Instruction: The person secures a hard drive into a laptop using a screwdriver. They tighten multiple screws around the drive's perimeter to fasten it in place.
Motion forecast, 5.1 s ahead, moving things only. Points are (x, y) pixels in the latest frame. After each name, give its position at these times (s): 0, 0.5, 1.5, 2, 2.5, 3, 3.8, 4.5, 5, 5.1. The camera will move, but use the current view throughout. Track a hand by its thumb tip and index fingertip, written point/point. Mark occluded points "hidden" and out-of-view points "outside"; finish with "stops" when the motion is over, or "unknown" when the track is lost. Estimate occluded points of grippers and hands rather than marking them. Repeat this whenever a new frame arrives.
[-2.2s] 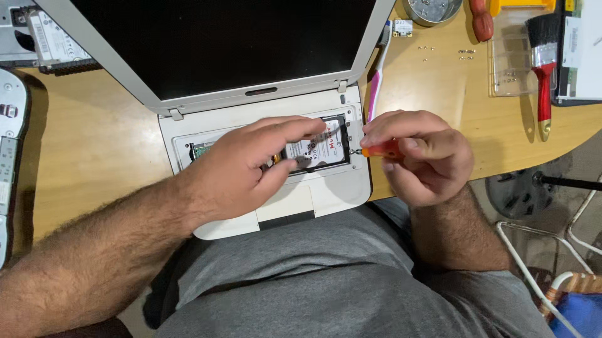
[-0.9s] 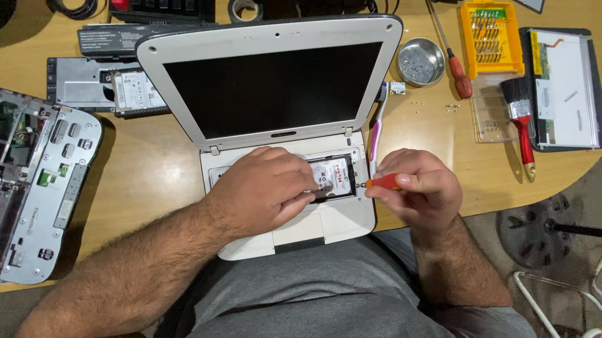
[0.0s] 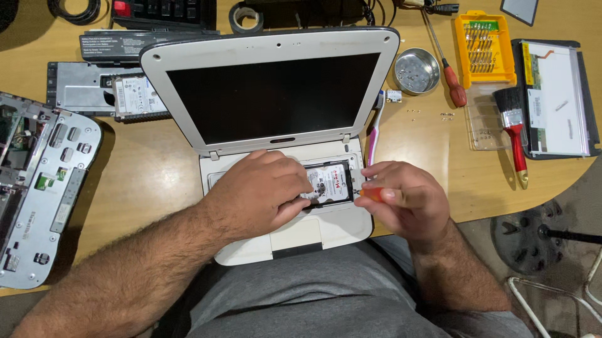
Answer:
orange and red screwdriver: (373, 194) (374, 196) (377, 190) (373, 189) (373, 192) (388, 185) (335, 197) (346, 201) (344, 201) (340, 205)
left hand: (306, 199)/(305, 192) (304, 199)/(303, 193) (304, 203)/(304, 191) (303, 201)/(304, 190) (292, 189)/(308, 178) (284, 181)/(299, 179) (276, 183)/(279, 185) (302, 213)/(301, 199) (304, 202)/(297, 205) (303, 204)/(295, 204)
right hand: (361, 202)/(379, 193) (360, 202)/(382, 194) (363, 194)/(393, 182) (367, 187)/(388, 182) (366, 189)/(386, 188) (384, 186)/(413, 177) (334, 200)/(347, 195) (350, 206)/(379, 198) (349, 207)/(377, 199) (344, 213)/(372, 204)

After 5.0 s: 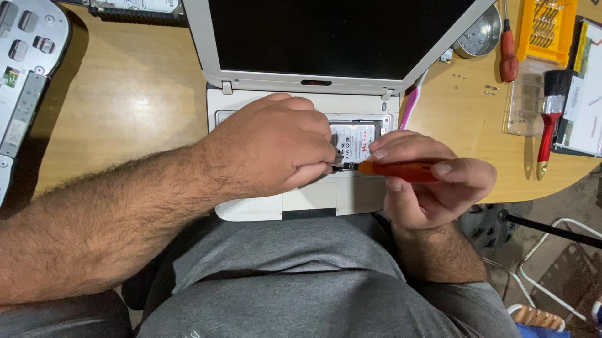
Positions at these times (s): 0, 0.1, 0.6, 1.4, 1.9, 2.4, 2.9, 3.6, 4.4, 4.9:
orange and red screwdriver: (395, 170) (391, 173) (385, 183) (405, 189) (393, 189) (367, 174) (339, 164) (334, 165) (328, 165) (326, 168)
left hand: (331, 162)/(322, 164) (329, 164)/(319, 162) (327, 166)/(319, 168) (341, 176)/(340, 173) (343, 172)/(338, 177) (274, 142)/(266, 141) (260, 160)/(267, 163) (259, 157)/(270, 164) (270, 162)/(269, 162) (269, 162)/(268, 161)
right hand: (399, 177)/(443, 175) (392, 183)/(437, 179) (378, 191)/(430, 191) (391, 192)/(456, 198) (431, 200)/(379, 175) (362, 176)/(394, 175) (334, 171)/(353, 161) (332, 171)/(343, 164) (320, 189)/(340, 161) (326, 181)/(341, 174)

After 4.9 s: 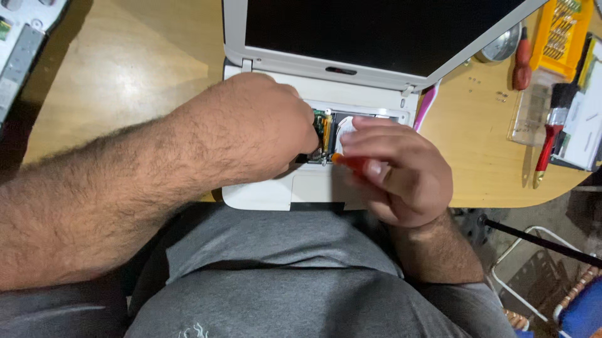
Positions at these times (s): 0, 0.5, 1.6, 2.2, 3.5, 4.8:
orange and red screwdriver: (353, 163) (353, 159) (354, 159) (352, 158) (354, 159) (383, 146)
right hand: (350, 176)/(370, 171) (336, 178)/(354, 158) (347, 172)/(358, 166) (376, 162)/(364, 158) (336, 167)/(374, 160) (379, 152)/(418, 139)

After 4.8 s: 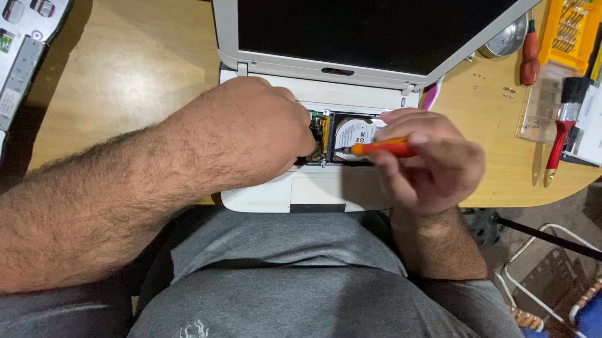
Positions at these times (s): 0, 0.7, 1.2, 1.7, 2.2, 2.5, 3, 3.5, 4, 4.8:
orange and red screwdriver: (382, 147) (390, 148) (435, 130) (434, 139) (429, 144) (422, 150) (432, 152) (426, 156) (413, 154) (391, 116)
left hand: (283, 148)/(288, 151) (296, 146)/(287, 141) (347, 159)/(355, 135) (328, 140)/(346, 143) (340, 147)/(332, 144) (344, 154)/(330, 145) (350, 150)/(340, 148) (348, 147)/(340, 146) (347, 145)/(342, 142) (284, 160)/(277, 149)
right hand: (379, 153)/(418, 139) (388, 146)/(423, 141) (450, 124)/(509, 113) (452, 144)/(500, 133) (438, 158)/(482, 140) (427, 170)/(471, 152) (438, 177)/(485, 156) (425, 185)/(473, 164) (409, 171)/(457, 153) (388, 128)/(419, 105)

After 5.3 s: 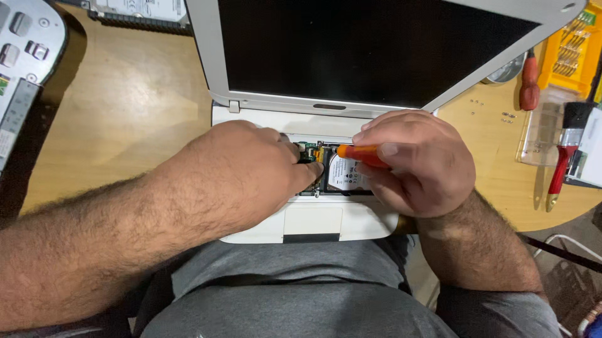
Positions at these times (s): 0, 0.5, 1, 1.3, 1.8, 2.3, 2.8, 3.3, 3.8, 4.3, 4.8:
orange and red screwdriver: (361, 153) (352, 149) (350, 149) (347, 147) (349, 149) (342, 148) (342, 156) (343, 151) (343, 155) (342, 154) (337, 155)
left hand: (254, 182)/(297, 173) (262, 183)/(286, 183) (261, 181)/(288, 182) (260, 183)/(286, 184) (270, 182)/(288, 183) (351, 174)/(336, 138) (326, 165)/(356, 124) (328, 149)/(346, 117) (252, 158)/(257, 160) (248, 154)/(259, 163) (244, 156)/(259, 163)
right hand: (364, 162)/(385, 153) (352, 156)/(370, 145) (350, 153)/(369, 145) (344, 154)/(366, 144) (363, 160)/(370, 136) (356, 170)/(356, 149) (347, 168)/(368, 164) (356, 163)/(359, 156) (326, 176)/(369, 160) (348, 164)/(363, 158) (330, 162)/(354, 158)

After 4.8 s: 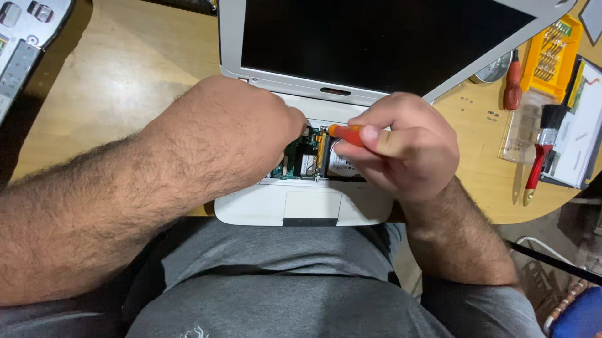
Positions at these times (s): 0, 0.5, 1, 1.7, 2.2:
orange and red screwdriver: (348, 133) (350, 133) (352, 128) (334, 128) (343, 128)
right hand: (340, 141)/(367, 134) (340, 140)/(369, 136) (334, 138)/(379, 126) (336, 136)/(342, 127) (333, 128)/(345, 126)

